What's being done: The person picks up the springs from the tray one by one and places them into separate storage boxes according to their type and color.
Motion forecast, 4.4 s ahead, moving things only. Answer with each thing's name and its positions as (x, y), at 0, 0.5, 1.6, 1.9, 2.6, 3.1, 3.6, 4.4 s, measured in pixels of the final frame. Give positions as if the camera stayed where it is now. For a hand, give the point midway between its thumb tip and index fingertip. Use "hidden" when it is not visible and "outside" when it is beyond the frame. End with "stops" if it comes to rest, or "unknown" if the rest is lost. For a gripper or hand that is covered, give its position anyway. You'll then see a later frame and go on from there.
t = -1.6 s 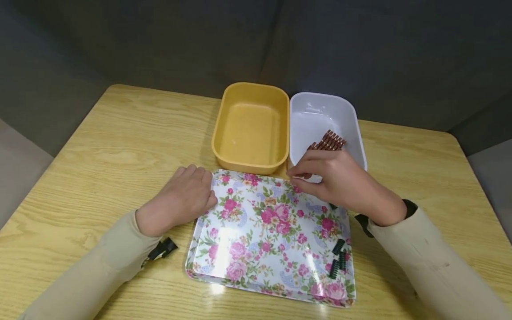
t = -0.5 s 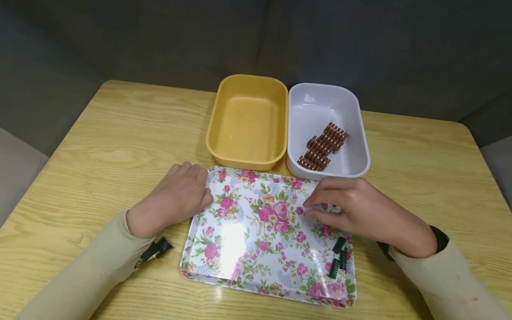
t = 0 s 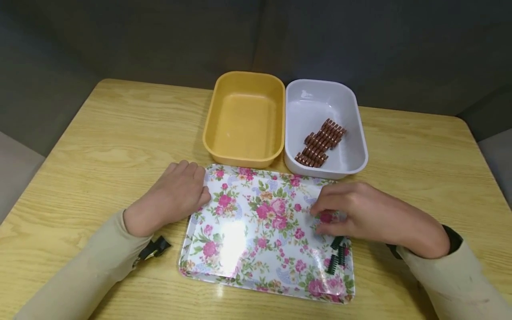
right hand: (320, 224) (330, 238) (341, 249) (342, 247) (341, 249) (342, 251) (341, 251) (339, 244)

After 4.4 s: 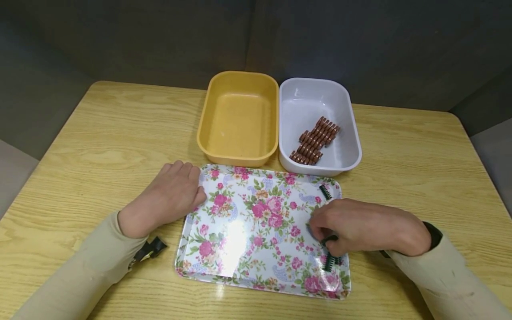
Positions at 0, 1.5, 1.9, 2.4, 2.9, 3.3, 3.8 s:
dark green spring: (329, 239) (316, 230) (311, 225) (301, 210) (289, 194) (282, 180) (272, 165)
right hand: (335, 241) (313, 234) (309, 229) (301, 214) (291, 197) (285, 183) (275, 170)

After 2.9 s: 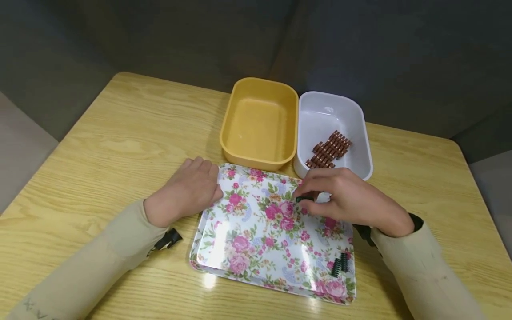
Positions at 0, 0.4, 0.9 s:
dark green spring: (304, 198) (299, 184) (291, 170)
right hand: (305, 201) (301, 188) (293, 174)

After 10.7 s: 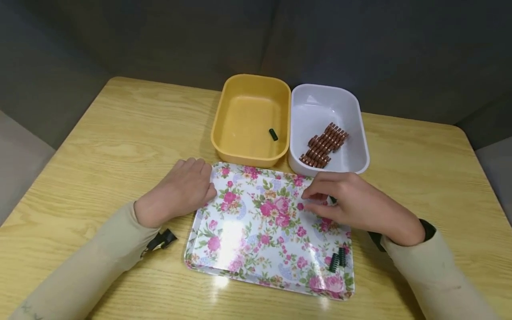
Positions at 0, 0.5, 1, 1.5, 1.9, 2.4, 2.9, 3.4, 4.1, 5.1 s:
dark green spring: (334, 262) (334, 262) (334, 262) (334, 262) (334, 262) (334, 263) (333, 263) (324, 258) (311, 244) (306, 241)
right hand: (310, 206) (318, 229) (325, 250) (336, 256) (337, 259) (339, 264) (338, 266) (331, 258) (316, 246) (307, 246)

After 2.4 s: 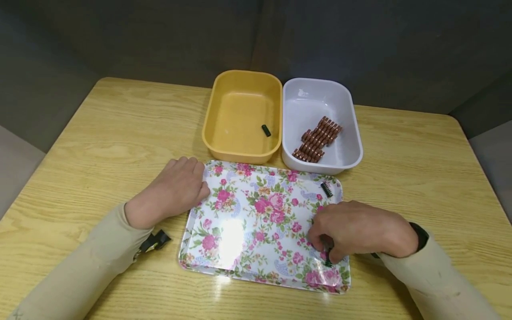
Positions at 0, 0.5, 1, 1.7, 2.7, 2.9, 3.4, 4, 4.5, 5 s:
dark green spring: (329, 258) (328, 258) (319, 253) (306, 239) (301, 237) (299, 236) (294, 225) (287, 211) (280, 196) (272, 181)
right hand: (335, 258) (334, 260) (327, 253) (311, 241) (302, 242) (301, 240) (297, 226) (292, 213) (285, 199) (277, 184)

